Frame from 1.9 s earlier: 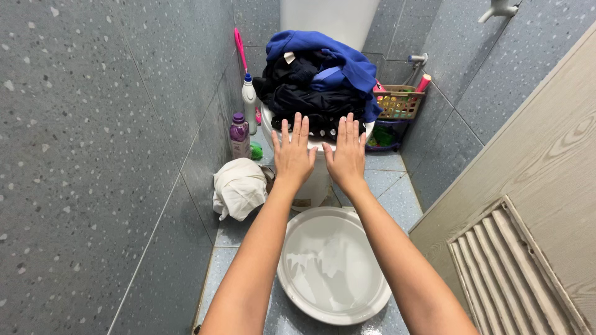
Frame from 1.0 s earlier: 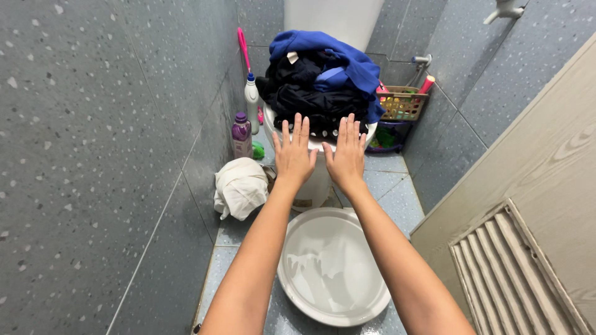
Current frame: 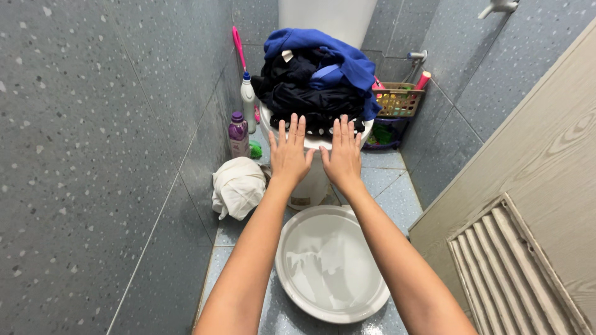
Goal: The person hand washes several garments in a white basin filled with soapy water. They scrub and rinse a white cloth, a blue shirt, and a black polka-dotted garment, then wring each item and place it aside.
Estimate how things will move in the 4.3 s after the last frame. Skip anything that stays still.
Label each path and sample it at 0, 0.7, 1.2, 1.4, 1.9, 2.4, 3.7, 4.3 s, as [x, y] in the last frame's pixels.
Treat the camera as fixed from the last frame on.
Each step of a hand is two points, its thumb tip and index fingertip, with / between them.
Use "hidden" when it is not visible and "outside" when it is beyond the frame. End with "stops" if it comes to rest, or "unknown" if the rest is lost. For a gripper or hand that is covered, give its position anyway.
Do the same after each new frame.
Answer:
large white garment: [238, 187] [238, 187] [238, 187] [241, 182] [239, 181] [238, 165] [335, 251] [331, 254]
left hand: [314, 150]/[301, 118] [283, 162]/[279, 143] [259, 201]/[250, 174] [247, 192]/[248, 181] [230, 187]/[233, 177] [230, 157]/[228, 147] [302, 206]/[302, 205] [320, 290]/[320, 246]
right hand: [320, 148]/[338, 120] [286, 173]/[292, 145] [284, 229]/[284, 212] [286, 244]/[282, 225] [290, 245]/[283, 226] [285, 224]/[291, 199] [367, 217]/[366, 210] [338, 285]/[328, 246]

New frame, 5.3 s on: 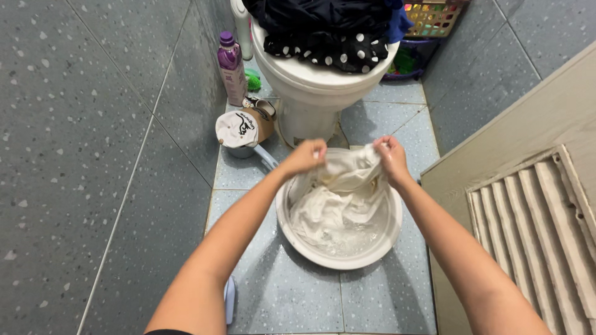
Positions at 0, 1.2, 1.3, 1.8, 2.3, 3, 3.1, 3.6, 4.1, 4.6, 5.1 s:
large white garment: [339, 198] [340, 202] [339, 201] [335, 209] [323, 235] stops
white cap with brown brim and black logo: [243, 128] [243, 128] [245, 125] [251, 105] [331, 196] [339, 187] [337, 188] [328, 189] [335, 206] stops
small white cloth: hidden hidden hidden hidden [240, 131] [241, 129] [244, 133] [254, 139] [331, 152] [361, 182] [342, 198]
left hand: [325, 162]/[319, 159] [239, 150]/[236, 132] [234, 147]/[233, 136] [238, 106]/[236, 98] [308, 194]/[318, 190] [252, 143]/[238, 123] [253, 144]/[244, 131] [253, 135]/[248, 124] [316, 140]/[325, 132] [331, 171]/[328, 164] [333, 220]/[341, 183]
right hand: [377, 144]/[377, 145] [317, 220]/[311, 186] [321, 211]/[312, 182] [329, 206]/[321, 193] [337, 175]/[343, 162] [320, 208]/[315, 193] [321, 203]/[317, 190] [316, 210]/[318, 199] [342, 175]/[358, 157] [408, 175]/[401, 172] [337, 220]/[356, 189]

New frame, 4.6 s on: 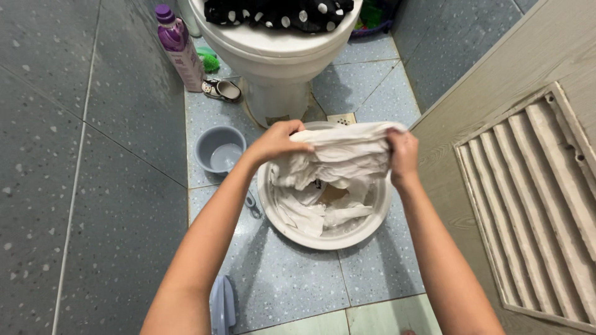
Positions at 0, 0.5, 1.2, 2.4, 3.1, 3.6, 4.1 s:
small white cloth: [340, 154] [324, 172] [323, 172] [316, 171] [314, 175] stops
light blue plastic water dipper: [222, 153] [222, 153] [222, 153] [222, 153] [220, 120] [231, 116] [203, 128]
left hand: [306, 146]/[303, 139] [319, 196]/[321, 155] [311, 184]/[314, 164] [211, 151]/[201, 150] [238, 157]/[226, 151] [220, 158]/[218, 148] [212, 152]/[212, 153]
right hand: [389, 136]/[381, 133] [324, 194]/[338, 159] [332, 188]/[338, 171] [296, 204]/[300, 168] [301, 208]/[298, 174] [302, 210]/[298, 176] [304, 210]/[307, 190]

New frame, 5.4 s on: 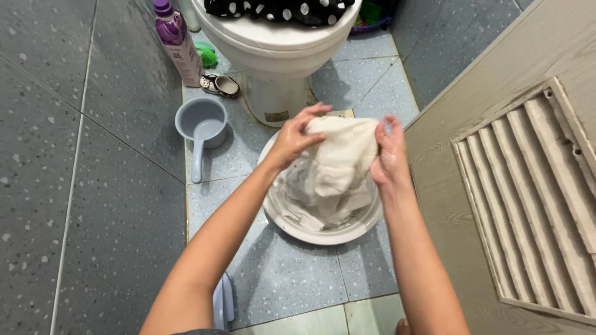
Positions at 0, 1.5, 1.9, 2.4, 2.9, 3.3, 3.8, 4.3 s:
small white cloth: [337, 158] [327, 169] [338, 145] [346, 138] [327, 156] [337, 152] [328, 159] [321, 164]
left hand: [324, 143]/[328, 130] [327, 119]/[331, 126] [306, 116]/[296, 102] [360, 135]/[357, 122] [296, 113]/[300, 122] [324, 159]/[325, 142] [347, 135]/[343, 135] [323, 130]/[313, 108]
right hand: [373, 131]/[376, 122] [336, 145]/[320, 150] [347, 157]/[344, 155] [370, 112]/[351, 114] [374, 135]/[350, 137] [376, 124]/[357, 125] [337, 148]/[324, 146] [336, 144]/[327, 143]

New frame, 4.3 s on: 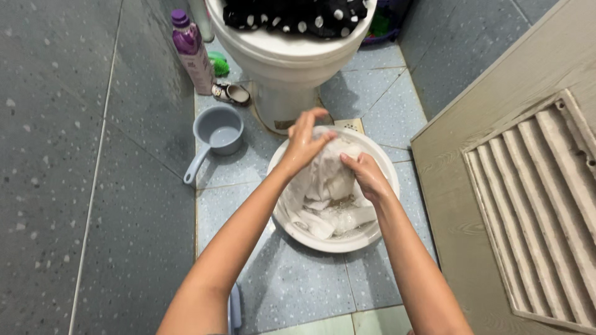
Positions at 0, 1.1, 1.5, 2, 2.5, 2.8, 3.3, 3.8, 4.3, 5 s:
small white cloth: [331, 167] [371, 159] [353, 171] [350, 157] [338, 172] [336, 177] [330, 178] [338, 177] [337, 138] [334, 158]
left hand: [333, 134]/[323, 112] [334, 98]/[332, 116] [346, 166]/[333, 131] [387, 163]/[384, 152] [302, 144]/[298, 141] [321, 190]/[316, 149] [321, 202]/[315, 160] [307, 166]/[313, 155] [328, 116]/[334, 108] [316, 132]/[330, 136]
right hand: [345, 148]/[336, 147] [412, 132]/[377, 132] [374, 159]/[361, 150] [381, 146]/[358, 143] [381, 157]/[375, 162] [363, 167]/[371, 153] [337, 180]/[349, 160] [315, 210]/[341, 184] [328, 168]/[365, 147] [353, 150]/[344, 141]

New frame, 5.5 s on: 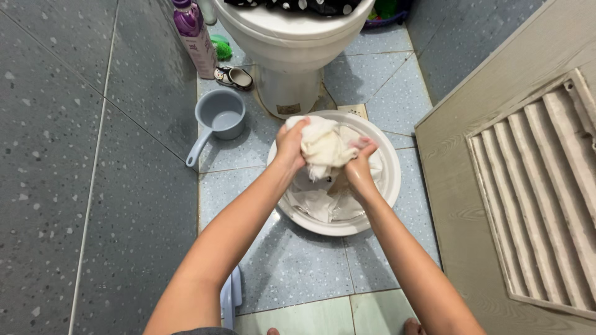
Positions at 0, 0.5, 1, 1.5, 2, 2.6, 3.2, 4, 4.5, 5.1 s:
large white garment: [326, 202] [326, 202] [326, 202] [326, 202] [326, 202] [326, 202] [326, 202] [326, 202] [326, 202] [335, 169]
white cap with brown brim and black logo: [331, 183] [331, 183] [325, 175] [320, 170] [317, 166] [320, 169] [330, 147] [346, 147] [329, 135] [204, 77]
small white cloth: [324, 146] [328, 127] [327, 148] [324, 154] [227, 96] [221, 115] stops
left hand: [306, 117]/[305, 116] [313, 114]/[331, 118] [316, 134]/[315, 133] [319, 139]/[312, 139] [211, 102]/[209, 107] [218, 124]/[219, 122] [308, 131]/[309, 131] [344, 139]/[345, 124] [314, 128]/[320, 115] [190, 80]/[182, 64]
right hand: [341, 146]/[354, 134] [327, 131]/[335, 126] [341, 138]/[340, 145] [340, 134]/[324, 136] [305, 171]/[312, 144] [308, 187]/[295, 166] [340, 140]/[335, 141] [380, 115]/[363, 119] [383, 115]/[360, 123] [306, 192]/[309, 160]

